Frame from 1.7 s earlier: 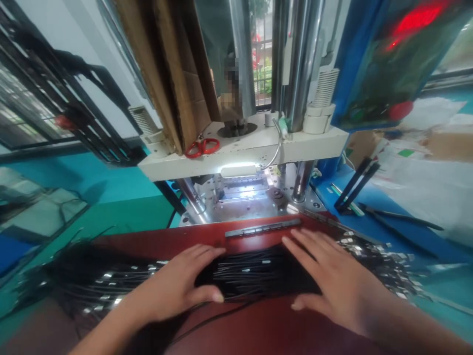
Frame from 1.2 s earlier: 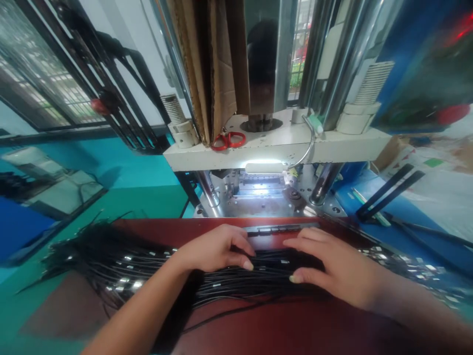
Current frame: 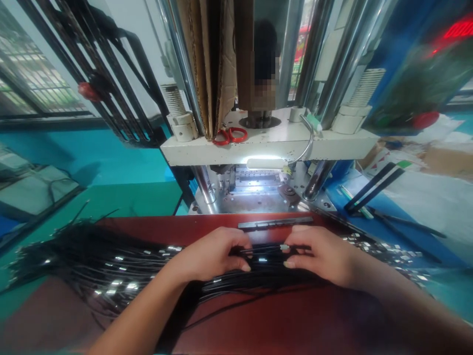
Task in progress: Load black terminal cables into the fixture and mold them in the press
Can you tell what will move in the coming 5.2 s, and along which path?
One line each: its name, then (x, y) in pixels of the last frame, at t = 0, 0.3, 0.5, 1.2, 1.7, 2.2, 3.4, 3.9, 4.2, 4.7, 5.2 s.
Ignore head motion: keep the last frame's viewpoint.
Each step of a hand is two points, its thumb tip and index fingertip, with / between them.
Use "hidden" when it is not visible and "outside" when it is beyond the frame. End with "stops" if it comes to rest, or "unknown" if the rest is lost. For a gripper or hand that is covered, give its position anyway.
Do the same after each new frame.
small bunch of black terminal cables: (266, 250) (266, 251) (265, 250) (266, 253) (265, 246) (276, 236) (289, 232) (355, 240) (302, 241) (303, 244) (306, 243)
left hand: (253, 271)/(249, 260) (251, 265)/(246, 264) (251, 254)/(246, 257) (251, 269)/(245, 266) (251, 253)/(246, 253) (248, 252)/(248, 253) (241, 255)/(246, 255) (354, 282)/(347, 268) (311, 267)/(313, 259) (306, 268)/(306, 265) (308, 261)/(293, 253)
right hand: (288, 263)/(290, 261) (284, 260)/(287, 261) (286, 263)/(288, 261) (287, 254)/(287, 259) (284, 260)/(281, 251) (333, 244)/(318, 232) (386, 233)/(366, 225) (461, 154)/(405, 161) unknown

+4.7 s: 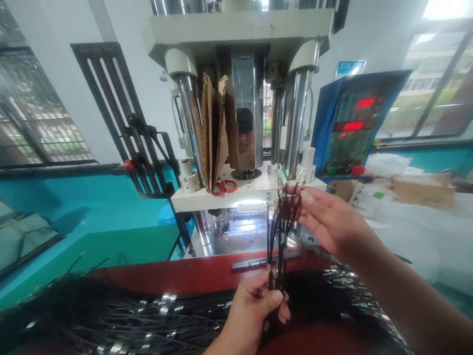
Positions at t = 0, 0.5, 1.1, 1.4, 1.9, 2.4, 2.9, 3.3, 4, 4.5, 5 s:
small bunch of black terminal cables: (276, 268) (280, 268) (272, 267) (276, 270) (282, 264) (274, 265) (274, 288) (266, 315) (273, 312) (268, 307) (268, 299)
slotted metal fixture bar: (265, 261) (265, 261) (265, 261) (265, 261) (265, 261) (265, 261) (265, 261) (265, 261) (272, 260) (257, 239) (268, 225)
left hand: (285, 293)/(289, 294) (287, 287)/(278, 284) (282, 279)/(273, 278) (279, 278)/(275, 271) (288, 284)/(283, 270) (273, 257)/(276, 256) (274, 283)/(274, 276) (257, 245)/(261, 247) (252, 255)/(256, 252) (255, 251)/(256, 245) (270, 243)/(266, 244)
right hand: (300, 195)/(283, 188) (290, 193)/(289, 189) (278, 246)/(271, 212) (280, 235)/(274, 215) (276, 227)/(269, 221) (271, 229)/(265, 225) (266, 242)/(260, 251) (256, 268)/(253, 285) (284, 262)/(282, 260) (266, 246)/(266, 253) (272, 224)/(269, 232)

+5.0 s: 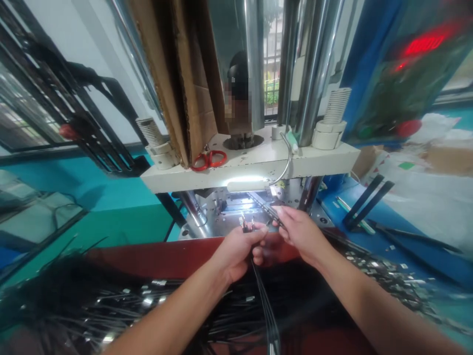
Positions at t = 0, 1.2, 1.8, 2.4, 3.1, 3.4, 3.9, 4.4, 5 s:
slotted metal fixture bar: (268, 209) (255, 211) (260, 212) (267, 213) (255, 214) (253, 216) stops
left hand: (270, 231)/(266, 231) (272, 231)/(268, 246) (270, 231)/(271, 237) (263, 227)/(260, 233) (271, 239)/(267, 242) (271, 235)/(268, 244) (270, 235)/(267, 243) (258, 232)/(262, 227) (266, 232)/(264, 239)
right hand: (274, 207)/(270, 215) (270, 212)/(262, 211) (271, 213)/(264, 213) (274, 212)/(268, 213) (271, 217)/(264, 217) (270, 219)/(262, 218) (265, 222)/(258, 221) (272, 216)/(266, 218) (269, 219)/(262, 221)

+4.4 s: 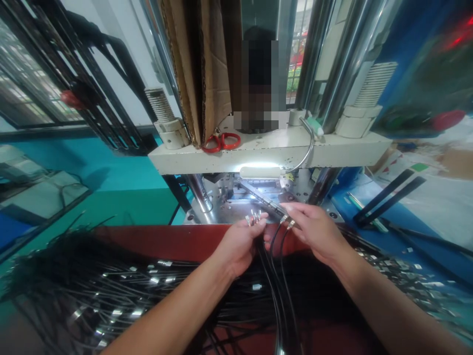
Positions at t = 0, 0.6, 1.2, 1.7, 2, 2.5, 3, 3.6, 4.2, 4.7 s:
slotted metal fixture bar: (268, 203) (267, 207) (263, 209) (266, 206) (266, 206) (262, 212) (261, 213) (260, 214) (267, 209) (268, 210)
left hand: (268, 221)/(271, 217) (277, 222)/(273, 229) (278, 222)/(273, 232) (271, 227)/(271, 222) (270, 224)/(268, 227) (273, 225)/(266, 226) (272, 227)/(267, 227) (273, 225)/(268, 227) (270, 226)/(268, 220) (258, 217)/(255, 214)
right hand: (284, 206)/(276, 208) (280, 209)/(272, 211) (279, 212)/(270, 213) (283, 209)/(274, 210) (283, 209)/(274, 210) (277, 214)/(269, 215) (277, 215)/(269, 215) (277, 217)/(268, 217) (281, 211)/(273, 211) (283, 210)/(275, 211)

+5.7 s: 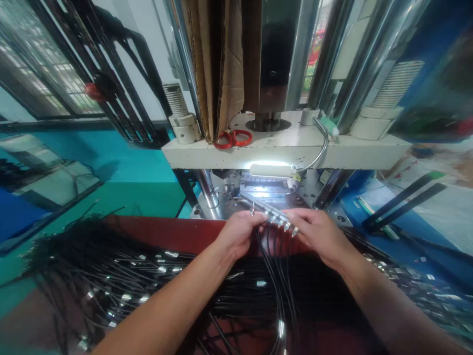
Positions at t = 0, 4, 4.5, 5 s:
left hand: (270, 217)/(267, 221) (256, 211)/(258, 209) (258, 207)/(260, 211) (264, 213)/(264, 221)

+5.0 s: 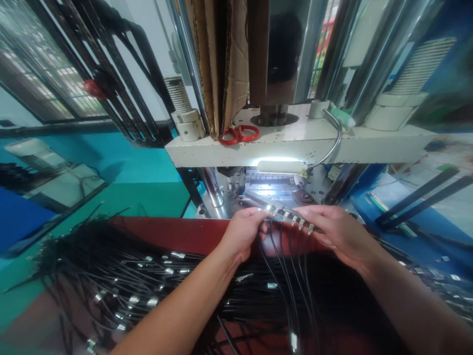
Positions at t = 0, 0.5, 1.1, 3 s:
left hand: (272, 212)/(272, 220) (272, 211)/(273, 220) (260, 204)/(262, 214) (259, 203)/(258, 210)

